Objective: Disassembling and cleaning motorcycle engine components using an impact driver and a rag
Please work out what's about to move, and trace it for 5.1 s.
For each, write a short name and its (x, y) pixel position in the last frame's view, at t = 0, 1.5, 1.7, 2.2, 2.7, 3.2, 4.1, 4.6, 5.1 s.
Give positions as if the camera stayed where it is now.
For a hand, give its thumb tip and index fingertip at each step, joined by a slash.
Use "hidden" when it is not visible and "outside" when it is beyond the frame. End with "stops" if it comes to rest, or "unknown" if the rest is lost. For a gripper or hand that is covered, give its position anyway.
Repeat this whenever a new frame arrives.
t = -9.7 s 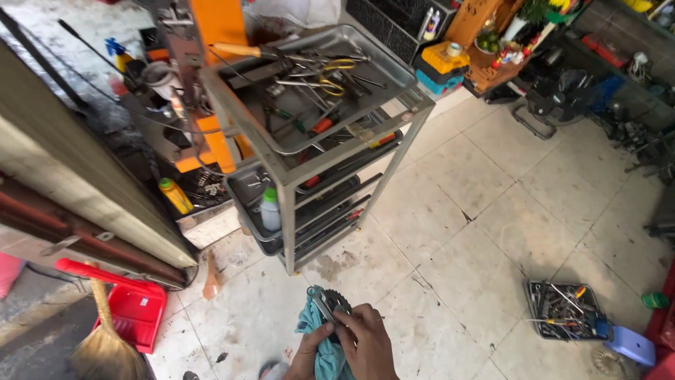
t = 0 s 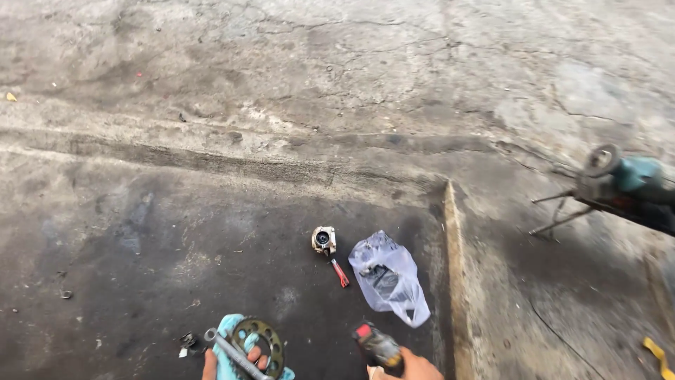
light blue rag: (232, 348) (237, 312) (236, 323) (245, 321) (284, 321) stops
metal sprocket: (256, 346) (244, 305) stops
steel ring wrench: (237, 357) (258, 299) stops
cordless impact driver: (380, 350) (298, 268) (298, 268) (292, 269) (316, 291) (338, 314) hidden hidden (361, 280)
steel socket: hidden (312, 299) (290, 296) (281, 286) (284, 290) (317, 295) hidden hidden (343, 270)
engine cylinder head: (324, 241) (324, 241) (324, 241) (324, 241) (324, 241) (324, 241) (324, 241) (331, 232) (309, 252)
left hand: (220, 332)/(245, 309) (231, 313)/(227, 315) (233, 337)/(226, 335) (283, 337)/(272, 337) (289, 291)/(284, 289) (316, 281)/(313, 285) (320, 236)/(326, 230) (331, 228)/(340, 227) (306, 263)/(304, 236)
right hand: (378, 375)/(395, 352) (309, 304)/(307, 297) (290, 301)/(286, 292) (304, 280)/(315, 266) (317, 301)/(321, 290) (321, 302)/(324, 289) unknown

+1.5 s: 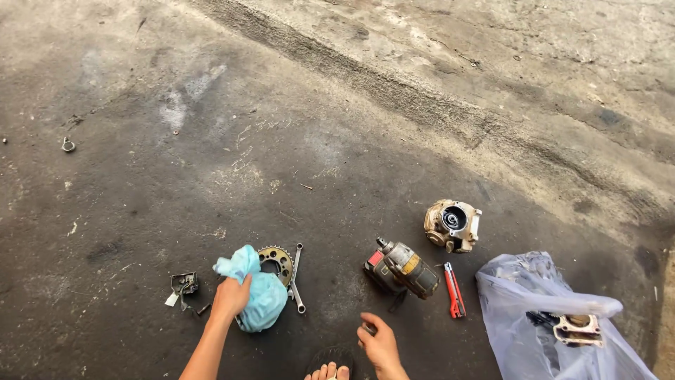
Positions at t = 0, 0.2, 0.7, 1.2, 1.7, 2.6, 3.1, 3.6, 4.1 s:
light blue rag: (255, 290) (245, 309) (260, 307) (336, 362) stops
cordless impact driver: (403, 270) (403, 270) (388, 271) (419, 345) outside hidden hidden (495, 365) (487, 354)
steel socket: (368, 328) (341, 305) (334, 283) (337, 291) outside hidden hidden (440, 313) (427, 292)
engine cylinder head: (452, 225) (452, 225) (452, 225) (452, 225) (452, 225) (452, 225) (450, 243) (406, 256) (410, 267)
left hand: (248, 278)/(242, 277) (232, 317)/(225, 306) (298, 354)/(283, 343) (339, 295)/(333, 287) (452, 336)/(432, 336) (445, 240)/(459, 236) (455, 237)/(471, 245) (394, 270)/(415, 227) (393, 285)/(418, 238)
right hand: (361, 333)/(360, 319) (335, 312)/(337, 295) (374, 294)/(399, 281) (380, 340)/(392, 325) (399, 358)/(415, 338) unknown

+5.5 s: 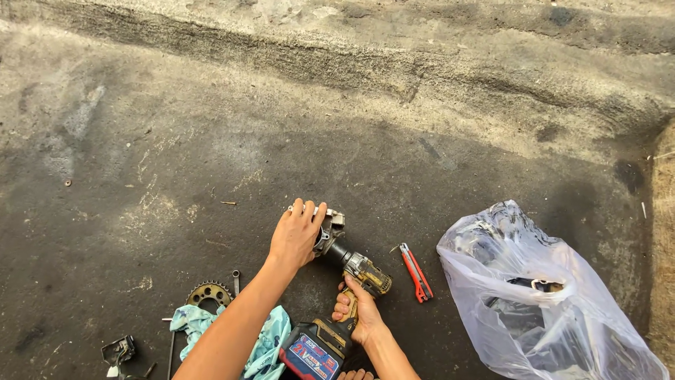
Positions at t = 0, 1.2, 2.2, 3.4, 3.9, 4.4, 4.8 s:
cordless impact driver: (348, 303) (346, 305) (373, 329) (391, 332) stops
steel socket: (336, 253) (334, 256) (364, 279) (386, 281) (385, 280) (382, 280) (378, 280)
round metal valve cap: hidden hidden (345, 256) (372, 267) (373, 261) (384, 241) (384, 241)
left hand: (308, 246)/(320, 201) (307, 237)/(321, 202) (305, 248)/(319, 202) (363, 287)/(372, 257) (366, 282)/(372, 249) (360, 251)/(349, 208) (282, 249)/(309, 210)
right hand: (350, 276)/(344, 287) (347, 278)/(342, 289) (377, 311)/(366, 316) (396, 322)/(383, 324) (395, 323)/(381, 325) (393, 323)/(378, 324) (389, 322)/(375, 324)

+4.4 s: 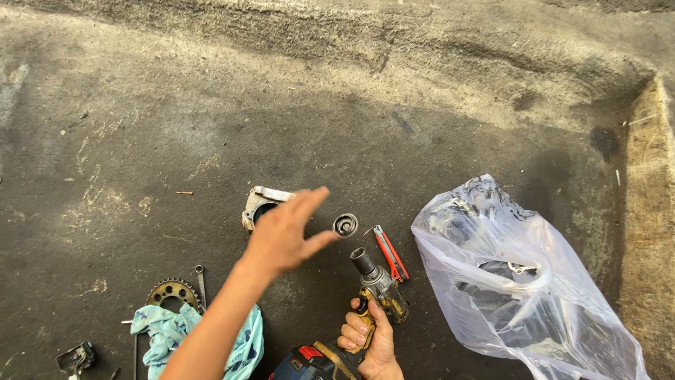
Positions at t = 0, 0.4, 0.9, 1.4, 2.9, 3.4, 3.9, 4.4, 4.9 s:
cordless impact driver: (369, 311) (368, 312) (366, 310) (371, 306) (341, 298) stops
steel socket: (362, 260) (358, 260) (357, 261) (364, 259) (320, 250) stops
engine cylinder head: (268, 210) (280, 216) (274, 212) (274, 212) (284, 231) stops
left hand: (334, 233)/(322, 189) (256, 233)/(282, 191) (302, 231)/(298, 227) (263, 295)/(267, 295) (277, 266)/(279, 204) (277, 266)/(279, 205) (277, 262)/(281, 206) stops
right hand: (374, 302)/(359, 304) (370, 301)/(356, 304) (368, 301)/(355, 304) (374, 300)/(361, 300) (337, 279)/(330, 285) (336, 278)/(331, 285) (336, 277)/(333, 285) (336, 274)/(333, 282) (341, 273)/(335, 280)

